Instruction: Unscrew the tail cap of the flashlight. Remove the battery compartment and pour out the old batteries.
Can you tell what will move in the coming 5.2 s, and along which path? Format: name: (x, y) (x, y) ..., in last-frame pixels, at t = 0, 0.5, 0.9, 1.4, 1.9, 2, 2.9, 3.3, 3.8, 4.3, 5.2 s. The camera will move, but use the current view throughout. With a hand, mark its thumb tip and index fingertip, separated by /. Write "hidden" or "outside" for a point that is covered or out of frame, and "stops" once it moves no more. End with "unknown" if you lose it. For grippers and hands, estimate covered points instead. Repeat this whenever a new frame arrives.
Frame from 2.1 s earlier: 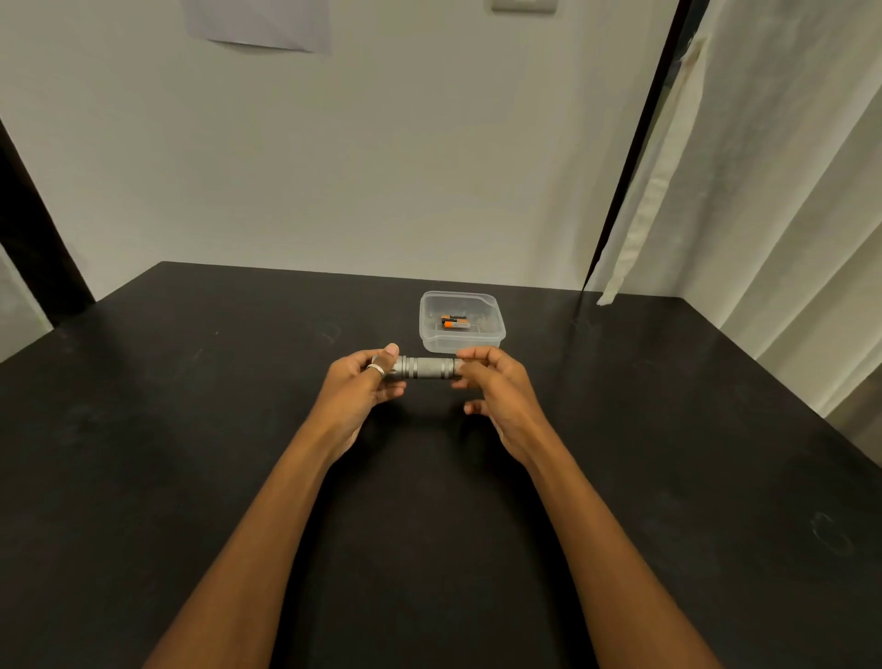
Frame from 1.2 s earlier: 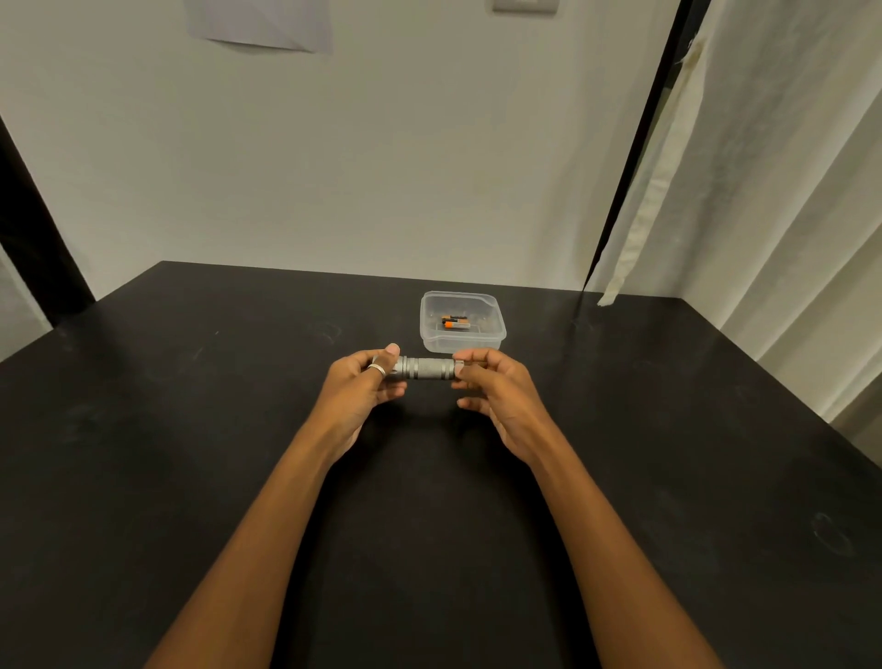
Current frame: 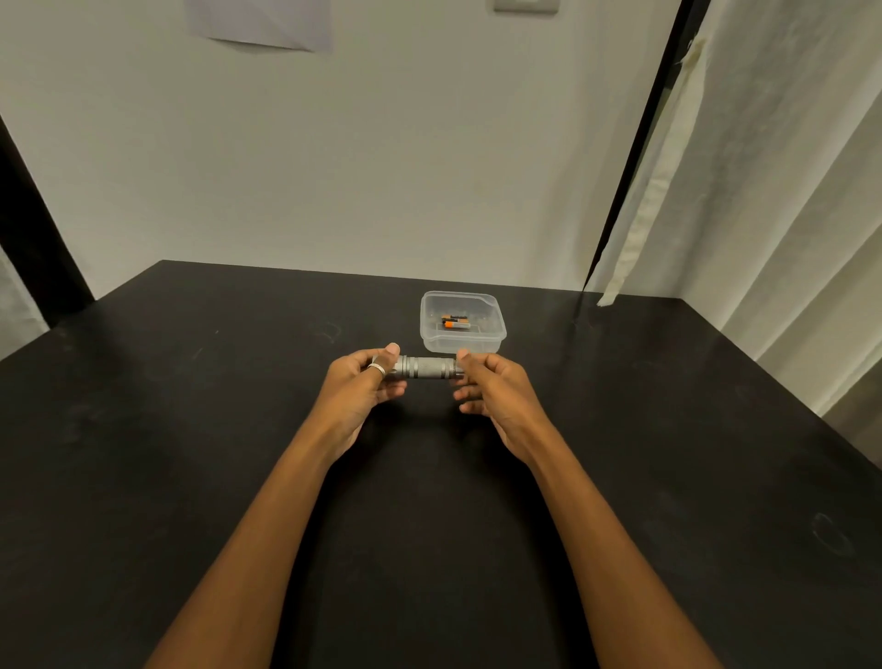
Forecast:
silver flashlight body: (416, 368) (416, 368) (412, 363) (411, 362) (412, 362) (413, 359) (406, 334) (422, 355) (414, 353) (372, 352) (374, 357)
silver flashlight tail cap: (460, 368) (462, 368) (479, 365) (476, 390) (470, 395) stops
black battery holder: hidden hidden hidden hidden hidden hidden hidden hidden (453, 347) (490, 335) (459, 368)
yellow and white battery: hidden hidden hidden hidden hidden hidden hidden hidden (455, 348) (491, 333) (461, 367)
left hand: (395, 348)/(405, 358) (395, 347)/(406, 358) (390, 344)/(402, 357) (390, 344)/(401, 355) (391, 344)/(400, 353) (392, 342)/(400, 348) (391, 317)/(380, 303) (426, 378)/(418, 333) (402, 374)/(401, 341) (390, 366)/(370, 354) (447, 364)/(471, 373)
right hand: (458, 354)/(452, 366) (458, 375)/(455, 360) (476, 372)/(482, 355) (476, 401)/(472, 382) (465, 396)/(472, 365) (469, 364)/(473, 347) (445, 364)/(437, 353) (466, 357)/(461, 345) (466, 347)/(465, 335) (502, 335)/(500, 331) (466, 349)/(462, 344)

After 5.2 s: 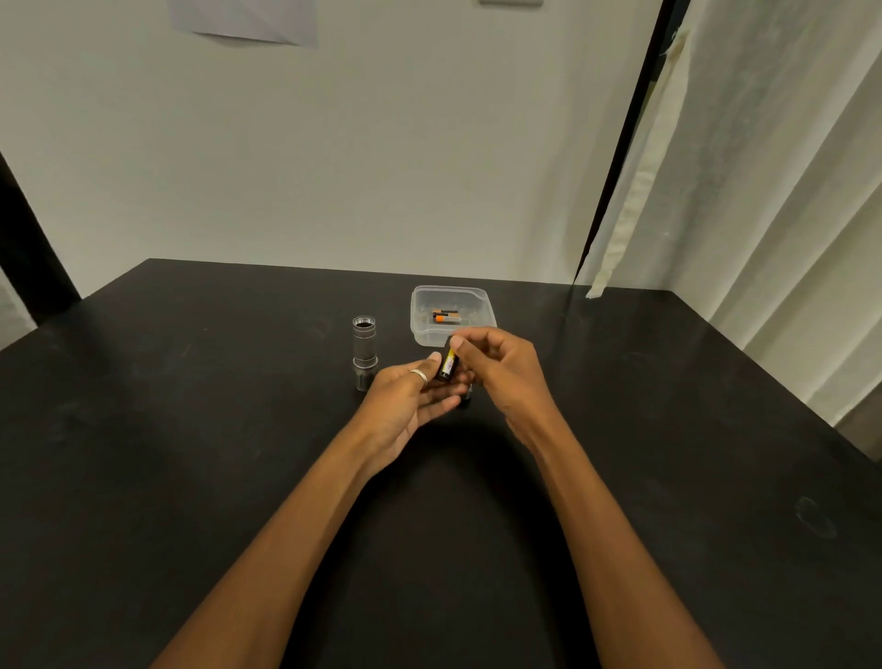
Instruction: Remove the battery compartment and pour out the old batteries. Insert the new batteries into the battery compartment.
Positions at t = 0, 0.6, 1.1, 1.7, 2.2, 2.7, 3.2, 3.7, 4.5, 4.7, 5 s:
black battery holder: (449, 360) (437, 354) (430, 350) (432, 351) (432, 355) (431, 358) (430, 357) (434, 361) stops
yellow and white battery: (451, 359) (439, 354) (434, 351) (494, 365) (482, 392) stops
black and copper battery: hidden hidden hidden hidden hidden hidden (433, 357) (438, 360) (459, 340) (464, 335) (472, 328)
left hand: (437, 356)/(461, 365) (428, 354)/(449, 360) (424, 350)/(440, 359) (425, 348)/(437, 357) (422, 352)/(430, 337) (420, 345)/(432, 335) (421, 352)/(438, 341) (427, 356)/(440, 342) (426, 360)/(448, 356) (425, 359)/(445, 356) (424, 358)/(441, 354)
right hand: (456, 342)/(452, 336) (429, 377)/(442, 338) (428, 370)/(442, 339) (495, 362)/(503, 346) (478, 379)/(489, 376) (465, 351)/(463, 346) (428, 373)/(438, 341) (436, 373)/(442, 339) (430, 377)/(430, 360) (435, 370)/(429, 351) (488, 318)/(473, 320)

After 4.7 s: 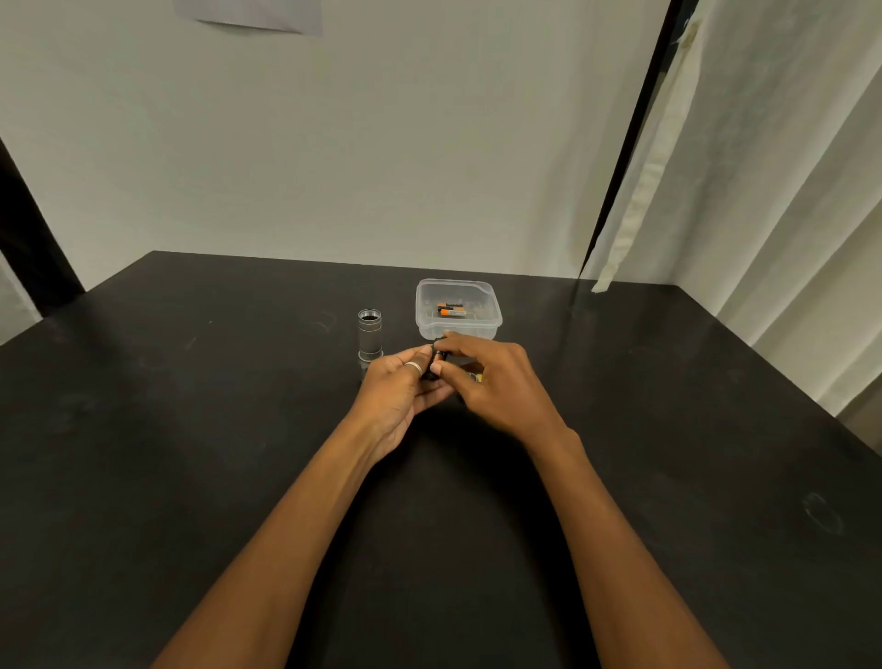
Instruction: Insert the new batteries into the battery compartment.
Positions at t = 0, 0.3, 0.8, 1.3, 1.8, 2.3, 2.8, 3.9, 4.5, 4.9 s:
black and copper battery: (471, 329) (479, 322) (498, 382) (491, 388) stops
orange and silver battery: hidden (439, 359) (440, 357) (439, 358) (438, 360) (438, 358) (438, 359) (434, 364) (518, 367) (508, 386)
left hand: (431, 353)/(451, 350) (430, 352)/(447, 348) (427, 351)/(443, 348) (419, 353)/(438, 329) (428, 353)/(443, 340) (431, 346)/(448, 343) (432, 347)/(449, 341) (434, 354)/(450, 352) (428, 346)/(441, 341) (428, 346)/(439, 341)
right hand: (441, 364)/(435, 345) (494, 313)/(479, 314) (489, 357)/(495, 384) (493, 342)/(494, 374) (448, 359)/(452, 337) (431, 380)/(445, 344) (435, 374)/(445, 347) (434, 371)/(429, 345) (514, 341)/(513, 365) (495, 363)/(502, 382)

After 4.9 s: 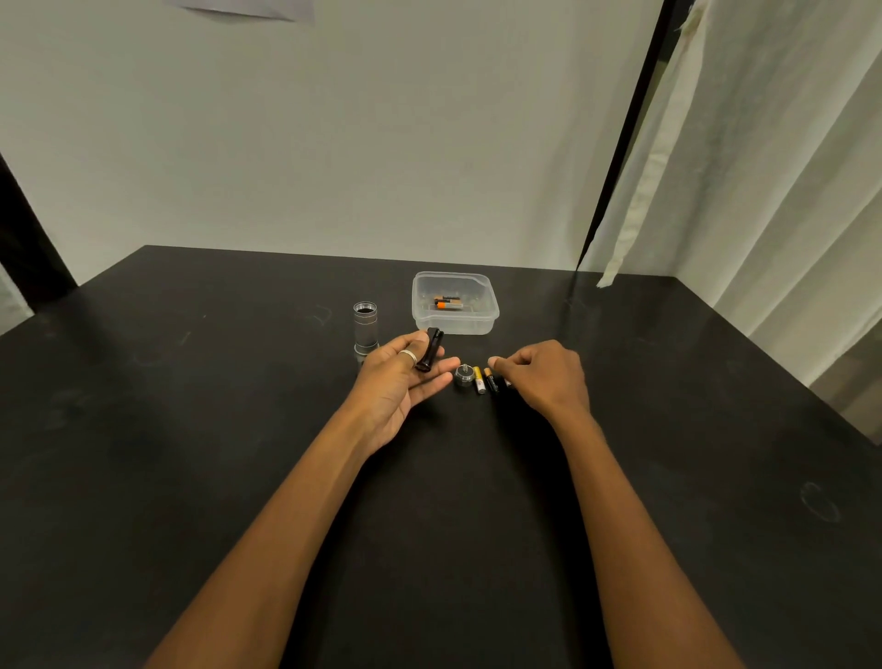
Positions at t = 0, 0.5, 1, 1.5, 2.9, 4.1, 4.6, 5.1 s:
orange and silver battery: (449, 305) (449, 305) (449, 305) (448, 305) (434, 346) (427, 335) (434, 331) (435, 335)
right hand: (492, 356)/(500, 375) (495, 352)/(501, 382) (486, 313)/(481, 317) (452, 299)/(453, 296) (439, 348)/(444, 349) (420, 371)/(431, 314) (432, 360)/(441, 306) (433, 364)/(448, 303)

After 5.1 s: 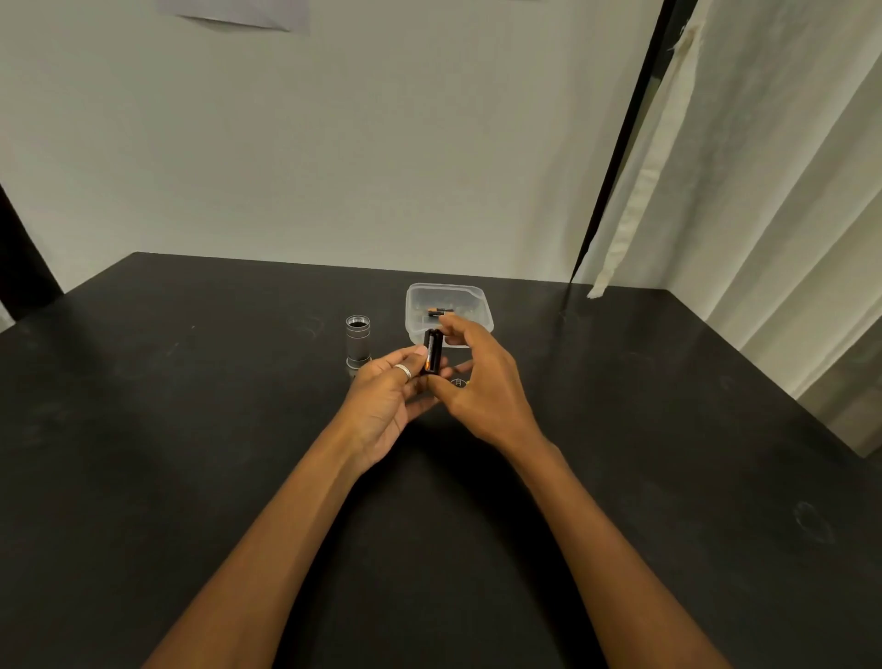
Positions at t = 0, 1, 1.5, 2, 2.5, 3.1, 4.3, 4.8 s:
black and copper battery: (440, 314) (439, 314) (438, 295) (449, 336) (442, 338) (431, 340) (425, 341) (422, 341)
left hand: (425, 351)/(440, 349) (422, 349)/(426, 344) (419, 348)/(427, 344) (420, 349)/(424, 340) (426, 350)/(430, 341) (425, 351)/(433, 340) stops
right hand: (426, 379)/(442, 317) (445, 317)/(444, 311) (450, 293)/(441, 290) (453, 340)/(448, 324) (445, 345)/(445, 321) (425, 350)/(433, 334) (423, 377)/(439, 306) (423, 376)/(444, 306)

